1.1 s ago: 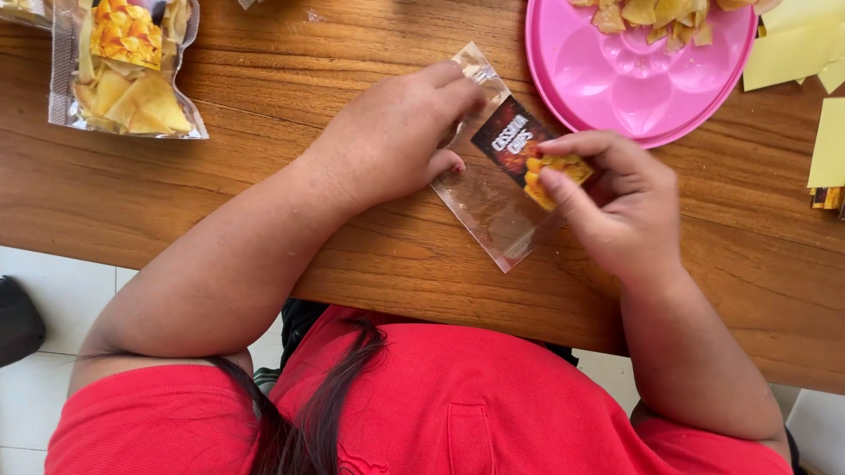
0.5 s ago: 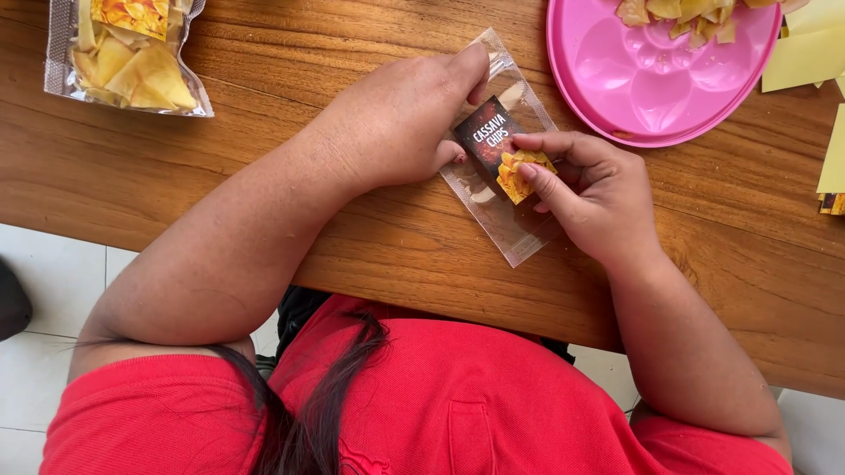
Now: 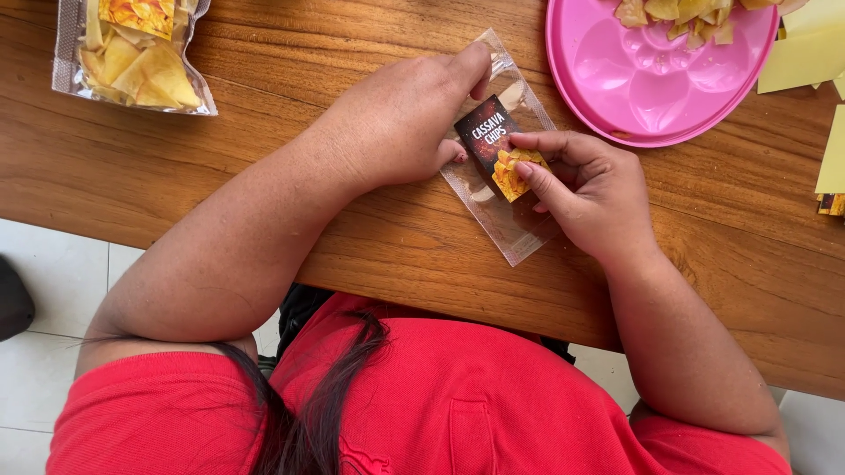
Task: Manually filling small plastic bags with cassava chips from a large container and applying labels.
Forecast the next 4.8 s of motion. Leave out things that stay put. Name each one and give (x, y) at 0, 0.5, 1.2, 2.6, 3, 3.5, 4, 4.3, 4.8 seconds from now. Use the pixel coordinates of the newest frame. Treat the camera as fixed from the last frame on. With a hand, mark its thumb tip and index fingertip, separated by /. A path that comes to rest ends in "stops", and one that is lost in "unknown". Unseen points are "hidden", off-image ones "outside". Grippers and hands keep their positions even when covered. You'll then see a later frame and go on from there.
clear plastic zip bag: (502, 149) (503, 149) (504, 153) (509, 156) (509, 156) (480, 133) (442, 197) (435, 179) (493, 129)
cassava chips label sticker: (503, 148) (502, 149) (508, 157) (506, 155) (501, 151) (487, 127) (472, 155) (463, 170) (509, 134)
left hand: (457, 157)/(473, 94) (460, 163)/(497, 91) (484, 241)/(502, 100) (496, 196)/(484, 69) (466, 187)/(479, 15) (502, 199)/(494, 59) (482, 252)/(502, 187) (468, 227)/(525, 92) (517, 200)/(572, 121)
right hand: (513, 169)/(510, 140) (513, 168)/(508, 142) (518, 172)/(511, 146) (586, 167)/(573, 156) (573, 173)/(572, 186) (558, 176)/(556, 142) (539, 188)/(548, 137) (533, 193)/(537, 139) (585, 173)/(593, 129)

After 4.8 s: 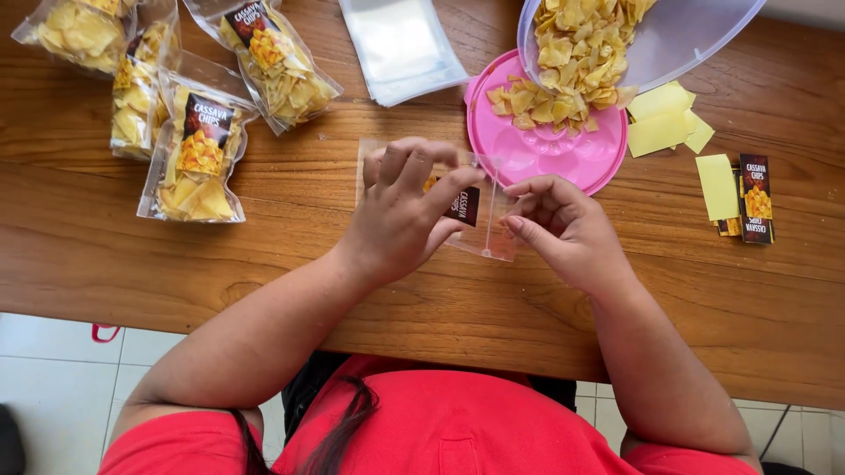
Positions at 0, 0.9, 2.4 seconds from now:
clear plastic zip bag: (437, 199) (410, 222) (417, 198)
cassava chips label sticker: (449, 201) (415, 210) (419, 192)
left hand: (463, 244)/(481, 183) (493, 264)/(463, 243) (487, 242)/(454, 217)
right hand: (512, 222)/(510, 191) (476, 239)/(469, 199) (484, 236)/(472, 199)

